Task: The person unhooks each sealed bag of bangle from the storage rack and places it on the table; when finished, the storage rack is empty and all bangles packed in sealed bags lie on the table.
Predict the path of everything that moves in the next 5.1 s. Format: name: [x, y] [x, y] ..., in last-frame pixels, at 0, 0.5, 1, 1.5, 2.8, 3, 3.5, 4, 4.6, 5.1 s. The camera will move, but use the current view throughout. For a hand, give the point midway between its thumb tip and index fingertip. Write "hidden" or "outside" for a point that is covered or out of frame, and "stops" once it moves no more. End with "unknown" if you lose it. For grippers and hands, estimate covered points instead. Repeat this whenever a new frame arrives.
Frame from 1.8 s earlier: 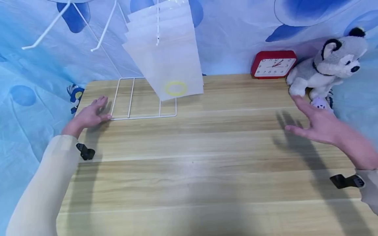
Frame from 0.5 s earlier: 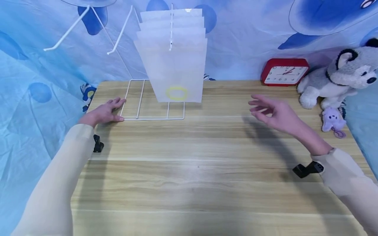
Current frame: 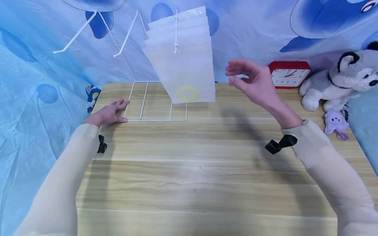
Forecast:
sealed bag with yellow bangle: [184, 73] [184, 73] [184, 75] [177, 74] [179, 83] [180, 83] [212, 89] [248, 100] [284, 112] [295, 111]
right hand: [226, 71] [206, 48] [191, 43] [182, 43] [182, 47] [184, 47] [224, 53] [267, 68] [309, 85] [318, 82]

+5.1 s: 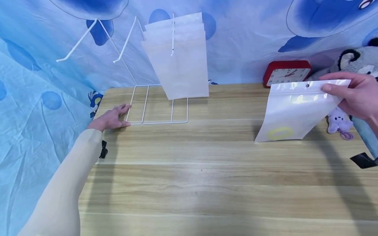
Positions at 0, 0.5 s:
right hand: [317, 81] [308, 74]

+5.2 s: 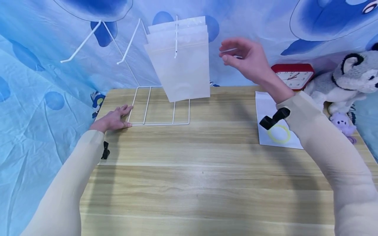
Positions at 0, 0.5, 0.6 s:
right hand: [220, 50] [206, 36] [204, 36]

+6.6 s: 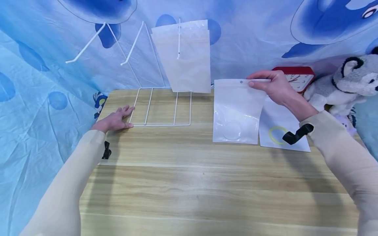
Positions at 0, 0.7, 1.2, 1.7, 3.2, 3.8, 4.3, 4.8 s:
right hand: [245, 80] [240, 84] [238, 85] [238, 86] [236, 84] stops

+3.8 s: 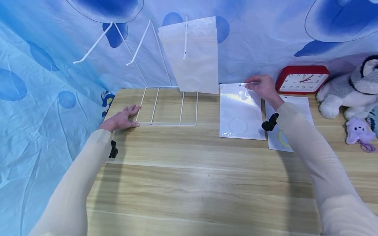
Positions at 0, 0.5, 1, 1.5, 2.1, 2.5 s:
right hand: [244, 83] [244, 83] [242, 84] [242, 83] [228, 66] [214, 41]

